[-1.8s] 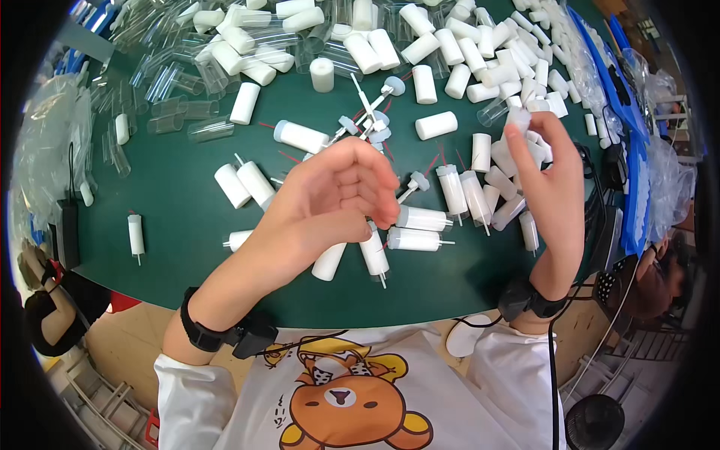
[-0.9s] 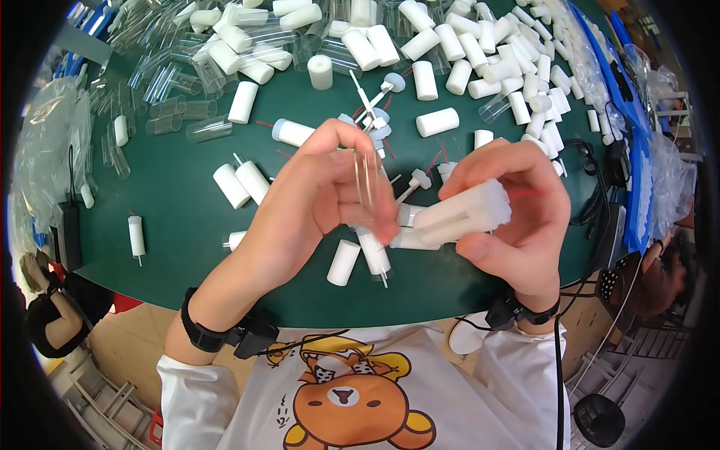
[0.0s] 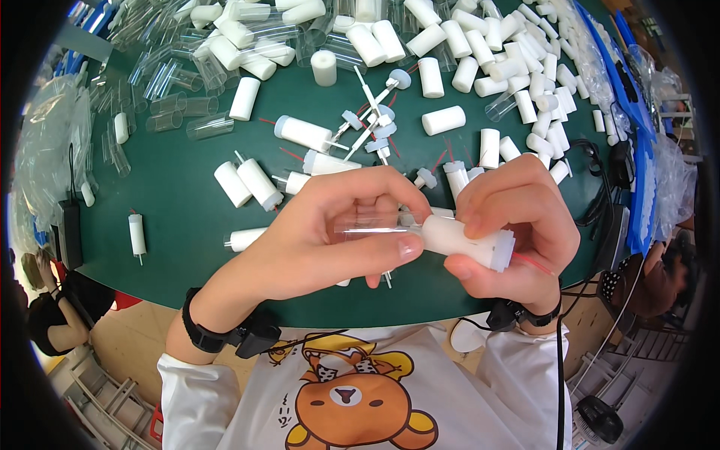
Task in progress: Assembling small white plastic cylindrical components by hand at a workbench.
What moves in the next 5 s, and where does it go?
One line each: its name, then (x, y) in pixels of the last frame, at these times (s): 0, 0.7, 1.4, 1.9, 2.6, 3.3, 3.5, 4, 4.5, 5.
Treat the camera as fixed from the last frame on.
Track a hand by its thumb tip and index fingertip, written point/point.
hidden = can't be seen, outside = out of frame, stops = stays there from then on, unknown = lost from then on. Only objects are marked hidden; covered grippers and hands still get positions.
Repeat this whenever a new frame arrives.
white cotton cylinder with capped stem and red wires: (466, 242) (461, 227) (446, 217) (426, 215) (417, 216) (419, 230) (421, 232) (416, 241) (409, 253) (396, 257)
clear plastic tube: (377, 227) (387, 239) (391, 243) (395, 236) (400, 249) (397, 265) (399, 266) (394, 273) (389, 280) (384, 273)
left hand: (409, 248)/(419, 221) (423, 264)/(436, 234) (422, 267)/(436, 225) (418, 253)/(425, 224) (396, 195)/(448, 224) (417, 229)/(444, 247) (418, 230)/(441, 261) (412, 240)/(439, 255) (401, 257)/(447, 232) (402, 216)/(445, 225)
right hand: (440, 267)/(473, 226) (450, 264)/(459, 198) (426, 298)/(427, 137) (406, 289)/(411, 144) (454, 213)/(452, 182) (444, 231)/(457, 210) (436, 238)/(457, 219) (425, 252)/(450, 244) (427, 258)/(445, 253) (428, 254)/(432, 238)

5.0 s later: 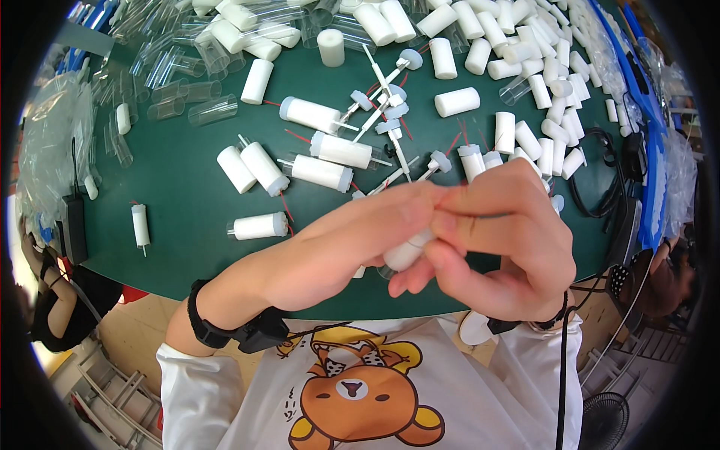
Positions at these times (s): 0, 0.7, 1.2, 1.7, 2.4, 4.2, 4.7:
white cotton cylinder with capped stem and red wires: (409, 244) (393, 215) (376, 214) (366, 231) (496, 159) (511, 132) (511, 132)
clear plastic tube: (396, 261) (388, 228) (372, 227) (364, 238) (482, 169) (511, 136) (511, 136)
left hand: (417, 198)/(461, 210) (399, 149)/(418, 197) (384, 143)/(388, 192) (371, 143)/(397, 230) (340, 171)/(434, 129) unknown
right hand: (443, 241)/(449, 222) (497, 186)/(494, 166) (491, 180)/(487, 164) (475, 191)/(469, 169) (542, 137)/(501, 106) (488, 140)/(487, 98) (482, 134)/(483, 86)

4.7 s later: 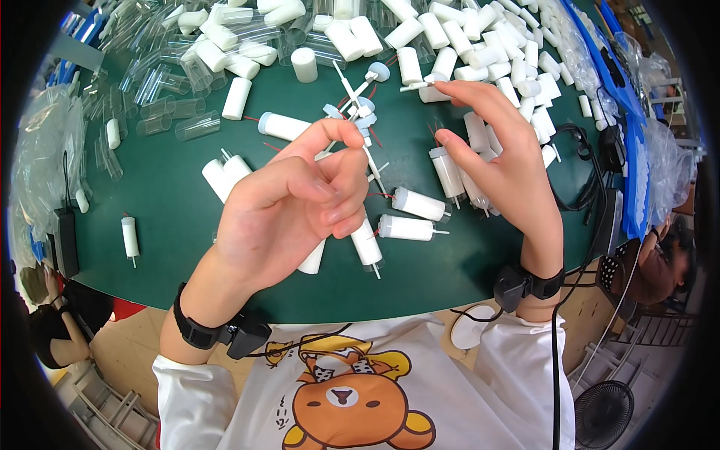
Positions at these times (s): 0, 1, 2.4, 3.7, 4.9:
white cotton cylinder: (434, 93) (452, 99) (400, 283) (362, 170) (360, 174)
white stem with grey cap and red wires: hidden hidden (479, 90) (397, 83) (378, 173)
white stem with grey cap and red wires: (421, 84) (423, 54) stops
left hand: (322, 190)/(364, 142) (322, 160)/(370, 148) (401, 300)/(411, 230) (355, 158)/(377, 128) (352, 161)/(361, 134)
right hand: (449, 137)/(447, 92) (434, 142)/(441, 103) (508, 101)/(503, 92) (439, 95)/(424, 51) (382, 174)/(362, 127)

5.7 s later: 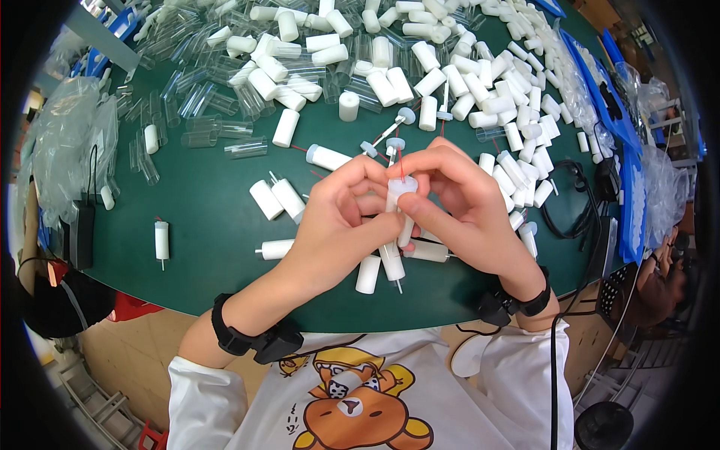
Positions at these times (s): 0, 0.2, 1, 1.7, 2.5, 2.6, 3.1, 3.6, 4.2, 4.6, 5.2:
white cotton cylinder: (401, 216) (403, 215) (436, 166) (496, 127) (450, 205) (447, 213) (467, 168) (443, 188) (442, 202) (430, 202) (417, 200)
white stem with grey cap and red wires: (403, 193) (404, 192) (448, 147) (496, 116) (452, 182) (448, 187) (496, 160) (476, 183) (473, 198) (459, 193) (422, 167)
clear plastic tube: (491, 133) (491, 133) hidden hidden (396, 157) (385, 158) (387, 198) (394, 215) (395, 213) (391, 217) (407, 239)
left hand: (400, 218)/(398, 188) (399, 210)/(394, 179) (407, 202)/(410, 179) (378, 211)/(393, 189) (369, 156)/(393, 156) (365, 154)/(388, 155) (374, 171)/(411, 186) (393, 183)/(401, 209) (399, 180)/(409, 207) (394, 175)/(419, 196) (398, 183)/(438, 205)
right hand: (405, 200)/(396, 176) (417, 189)/(402, 171) (451, 157)/(433, 140) (488, 123)/(500, 132) (438, 209)/(425, 177) (438, 217)/(423, 190) (460, 189)/(467, 141) (435, 214)/(438, 170) (433, 222)/(433, 183) (425, 226)/(417, 173) (442, 201)/(428, 134)

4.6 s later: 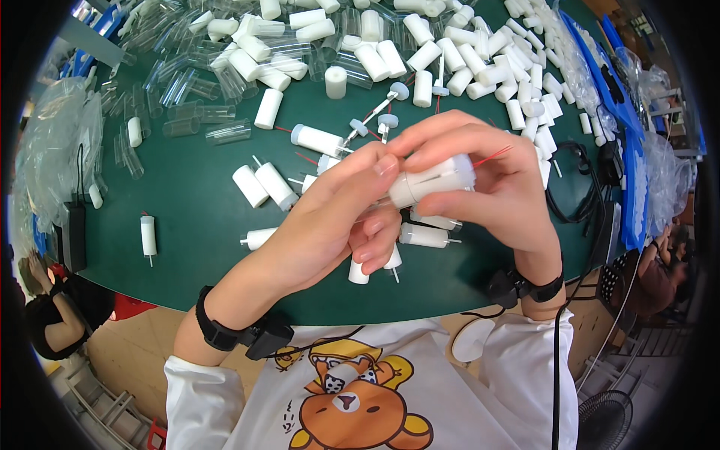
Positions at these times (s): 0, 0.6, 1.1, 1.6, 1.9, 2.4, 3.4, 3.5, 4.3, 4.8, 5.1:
white cotton cylinder: (428, 182) (413, 180) (399, 183) (399, 185) (399, 192) (401, 196) (387, 208) (383, 211) (370, 200) (445, 139) (450, 135)
white stem with grey cap and red wires: (460, 172) (418, 143) (405, 152) (405, 155) (405, 160) (408, 165) (398, 182) (393, 187) (372, 172) (448, 110) (438, 118)
clear plastic tube: (382, 200) (403, 226) (388, 221) (388, 221) (393, 228) (390, 225) (382, 224) (378, 225) (368, 212) (444, 149) (456, 142)
left hand: (387, 152)/(415, 176) (390, 161)/(438, 186) (370, 147)/(436, 196) (380, 158)/(435, 203) (380, 157)/(423, 209) (384, 171)/(425, 209) (390, 164)/(421, 185) (391, 160)/(409, 191) (365, 144)/(392, 167) (395, 198)/(412, 160) (421, 261)/(423, 247)
right hand: (423, 209)/(412, 150) (442, 181)/(424, 106) (437, 166)/(422, 136) (430, 171)/(419, 143) (429, 176)/(418, 148) (433, 185)/(424, 160) (465, 142)/(438, 125) (471, 138)/(444, 124) (432, 161)/(411, 144) (439, 126)/(443, 101) (438, 136)/(443, 111)

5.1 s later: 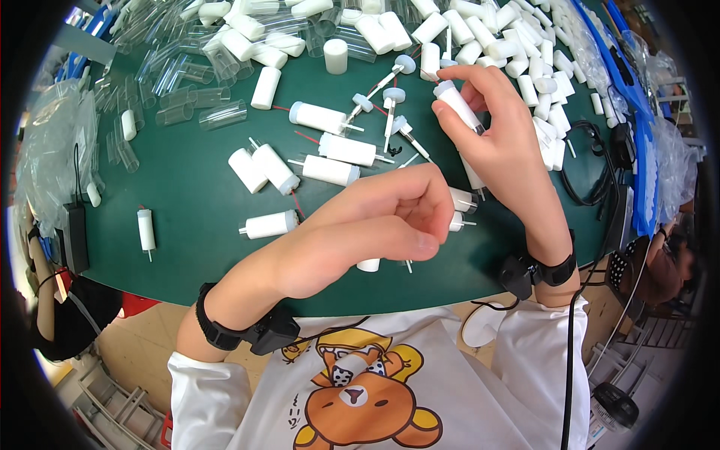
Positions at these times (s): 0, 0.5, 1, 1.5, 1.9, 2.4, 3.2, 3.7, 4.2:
white stem with grey cap and red wires: (412, 139) (412, 139) (432, 133) (473, 86) (468, 87) (475, 76) (506, 129) (503, 135) (454, 112)
white stem with grey cap and red wires: (390, 117) (390, 117) (416, 86) (437, 66) (429, 73) stops
clear plastic tube: hidden hidden hidden hidden hidden hidden (368, 63) (409, 122) (420, 137)
left hand: (435, 248)/(436, 231) (404, 257)/(411, 234) (396, 244)/(408, 222) (397, 229)/(404, 210) (395, 223)/(405, 207) (396, 209)/(403, 204) (339, 99)/(392, 95) (402, 145)/(402, 129) (401, 146)/(409, 142)
right hand: (447, 110)/(452, 84) (429, 148)/(428, 124) (431, 130)/(435, 106) (469, 62)/(467, 55) (462, 65)/(457, 50) (478, 48)/(457, 42) (521, 84)/(451, 100) (496, 93)/(447, 114) (447, 89)/(433, 79)

